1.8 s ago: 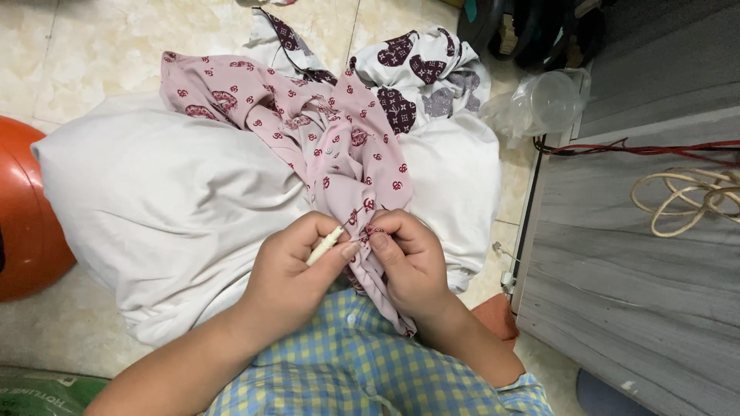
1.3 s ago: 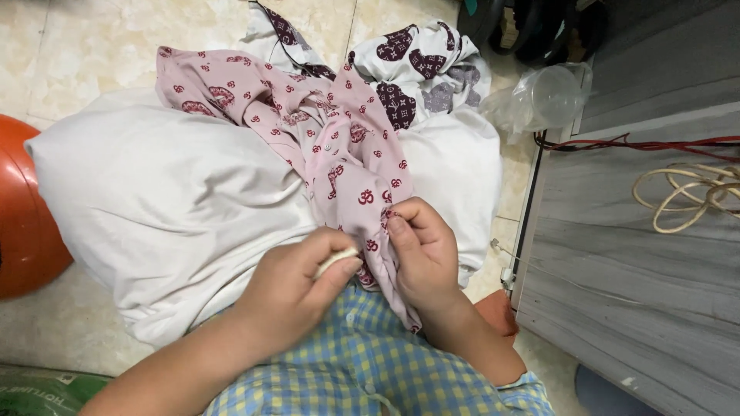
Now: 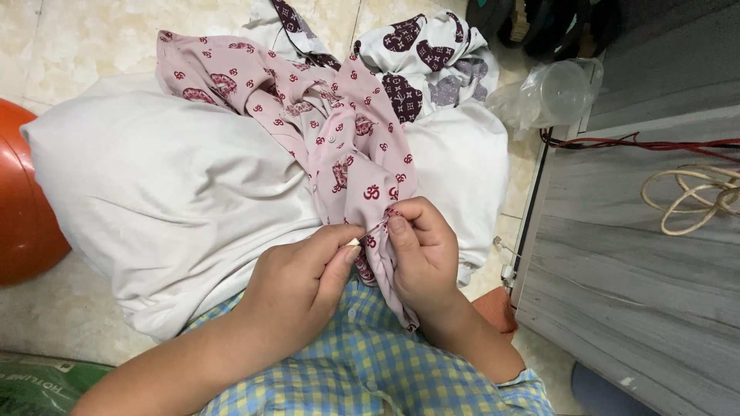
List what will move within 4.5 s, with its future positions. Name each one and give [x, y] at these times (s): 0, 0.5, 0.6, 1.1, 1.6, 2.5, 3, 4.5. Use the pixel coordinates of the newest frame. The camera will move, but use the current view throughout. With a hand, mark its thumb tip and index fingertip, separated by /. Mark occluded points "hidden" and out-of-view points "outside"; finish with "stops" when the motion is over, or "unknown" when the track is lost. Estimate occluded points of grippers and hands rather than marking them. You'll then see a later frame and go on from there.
seam ripper with white handle: [350, 243] [346, 239] [337, 244] [325, 236] [317, 219] [307, 205] [335, 261] [340, 238]
left hand: [349, 254]/[358, 235] [345, 249]/[359, 228] [358, 250]/[354, 215] [353, 246]/[347, 254] [344, 225]/[334, 236] [342, 208]/[331, 202] [339, 277]/[345, 227] [337, 251]/[346, 205]
right hand: [396, 216]/[386, 223] [392, 218]/[382, 222] [393, 219]/[382, 221] [390, 218]/[383, 230] [364, 236]/[364, 234] [355, 240]/[354, 233] [373, 237]/[370, 235] [351, 246]/[347, 257]

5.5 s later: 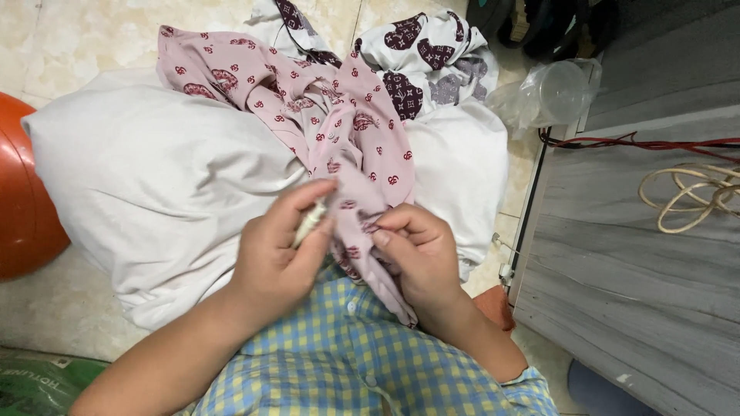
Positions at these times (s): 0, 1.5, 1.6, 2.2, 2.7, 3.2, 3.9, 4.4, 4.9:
pink patterned shirt: [330, 139] [329, 137] [330, 140] [348, 146] [313, 108] [305, 118] [304, 117] [680, 32] [331, 129]
seam ripper with white handle: [310, 222] [336, 236] [325, 234] [270, 211] [291, 156] [310, 199] [296, 207] hidden [317, 172]
left hand: [328, 223]/[330, 183] [343, 244]/[346, 201] [356, 246]/[341, 188] [314, 214]/[330, 204] [314, 182]/[337, 184] [331, 201]/[329, 196] [322, 210]/[320, 215] [597, 226]/[569, 201] [339, 178]/[338, 191]
right hand: [375, 233]/[372, 232] [365, 237]/[361, 236] [379, 226]/[376, 225] [422, 267]/[424, 286] [317, 226]/[317, 175] [352, 190]/[342, 174] [349, 207]/[352, 204] [592, 257]/[594, 217] [376, 194]/[375, 213]

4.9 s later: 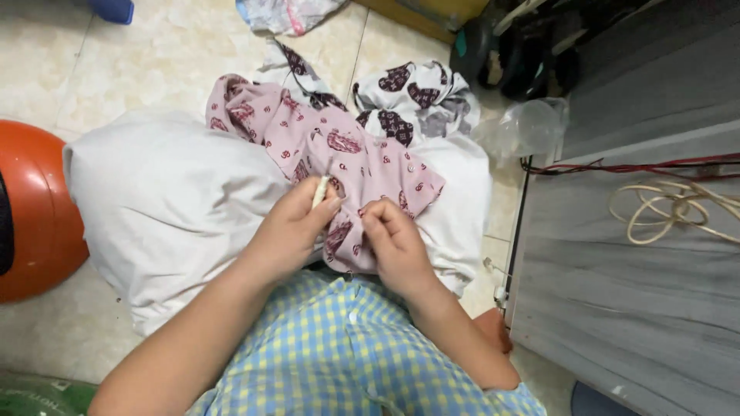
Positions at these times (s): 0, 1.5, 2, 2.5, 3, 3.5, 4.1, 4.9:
pink patterned shirt: [333, 156] [328, 163] [331, 164] [328, 168] [326, 166] [318, 163] stops
seam ripper with white handle: [320, 192] [304, 256] [292, 259] [290, 271] [291, 278] [289, 268] [291, 269] [296, 266]
left hand: [340, 197]/[339, 208] [326, 252]/[327, 254] [313, 263]/[302, 276] [310, 275]/[300, 287] [300, 286]/[302, 273] [294, 278]/[298, 258] [297, 278]/[301, 258] [298, 273]/[298, 265]
right hand: [372, 213]/[371, 229] [346, 240]/[343, 253] [365, 232]/[362, 249] [337, 248]/[338, 259] [317, 239]/[320, 247] [316, 239]/[315, 245] [315, 241]/[315, 247] [308, 248]/[311, 257]

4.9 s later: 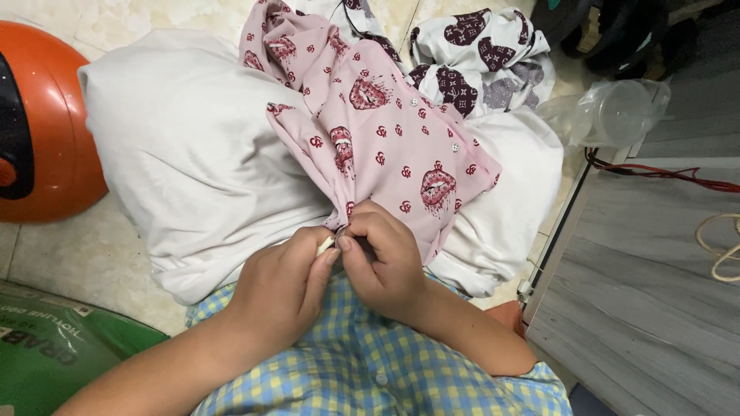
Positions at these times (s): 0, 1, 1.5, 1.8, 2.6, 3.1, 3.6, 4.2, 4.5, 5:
pink patterned shirt: [368, 133] [358, 138] [354, 144] [356, 145] [353, 143] [345, 128] [347, 126] [345, 129] [345, 135] [371, 136]
seam ripper with white handle: [326, 244] [286, 235] [281, 242] [285, 249] [267, 206] [306, 252] [307, 248] [311, 241] [284, 222] [348, 169]
left hand: [329, 254]/[328, 242] [313, 233]/[313, 209] [308, 252]/[313, 233] [305, 262]/[318, 245] [292, 227]/[301, 202] [310, 261]/[315, 231] [309, 258]/[315, 228] [316, 246]/[318, 213] [299, 217]/[299, 186] [378, 187]/[367, 192]
right hand: [346, 234]/[347, 243] [364, 236]/[363, 253] [350, 226]/[354, 240] [326, 235]/[331, 246] [336, 220]/[336, 230] [341, 221]/[334, 223] [340, 222]/[333, 226] [326, 228]/[323, 239] [340, 224]/[335, 232] [349, 244]/[354, 244]

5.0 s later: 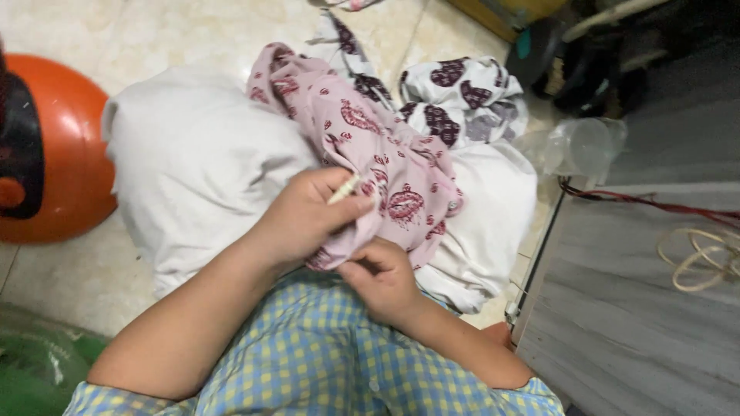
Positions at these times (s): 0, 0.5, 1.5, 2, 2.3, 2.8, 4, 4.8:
pink patterned shirt: [364, 162] [385, 150] [385, 141] [393, 145] [399, 143] [397, 129] [373, 129] [371, 126]
seam ripper with white handle: [345, 190] [395, 208] [377, 217] [370, 215] [376, 189] [357, 167] [346, 230] [348, 227]
left hand: [371, 205]/[361, 210] [420, 214]/[424, 206] [402, 221]/[390, 225] [400, 231]/[389, 227] [407, 215]/[390, 201] [389, 193]/[374, 180] [349, 241]/[353, 227] [350, 236]/[357, 224]
right hand: [345, 259]/[349, 259] [446, 211]/[432, 209] [416, 219]/[410, 222] [395, 237]/[402, 243] [421, 220]/[426, 231] [391, 199]/[398, 212] [384, 203]/[377, 207] [380, 203]/[370, 205]

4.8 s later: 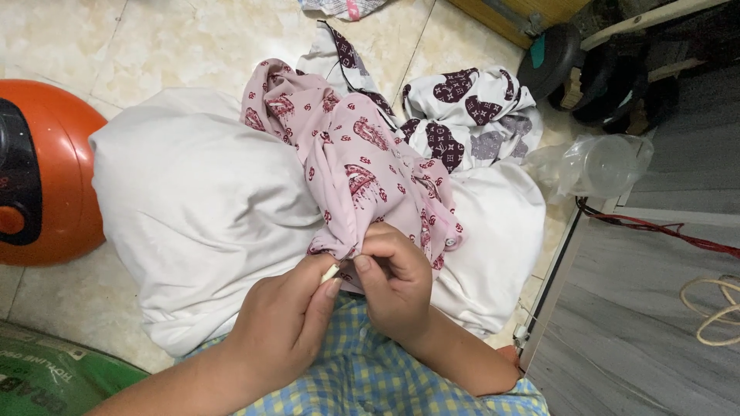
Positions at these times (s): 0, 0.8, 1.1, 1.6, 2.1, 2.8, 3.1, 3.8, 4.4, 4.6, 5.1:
pink patterned shirt: [354, 169] [351, 170] [354, 175] [353, 178] [351, 176] [349, 172] [346, 174] [350, 175] [354, 180] [369, 41] [355, 61]
seam ripper with white handle: [331, 273] [305, 263] [304, 264] [295, 277] [309, 304] [318, 278] [316, 269] [296, 273] [280, 137] outside [373, 57]
left hand: [331, 286]/[342, 268] [326, 256]/[323, 261] [329, 265]/[325, 262] [319, 279]/[315, 284] [319, 312]/[329, 293] [320, 287]/[334, 282] [318, 277]/[326, 280] [321, 266]/[322, 270] [316, 141]/[308, 149] outside [385, 60]/[383, 74]
right hand: [362, 254]/[351, 255] [358, 252]/[352, 259] [343, 249]/[339, 259] [342, 249]/[347, 265] [363, 247]/[360, 260] [361, 251]/[356, 261] [337, 262]/[333, 274] [349, 246]/[343, 257] [348, 123]/[339, 125] outside outside

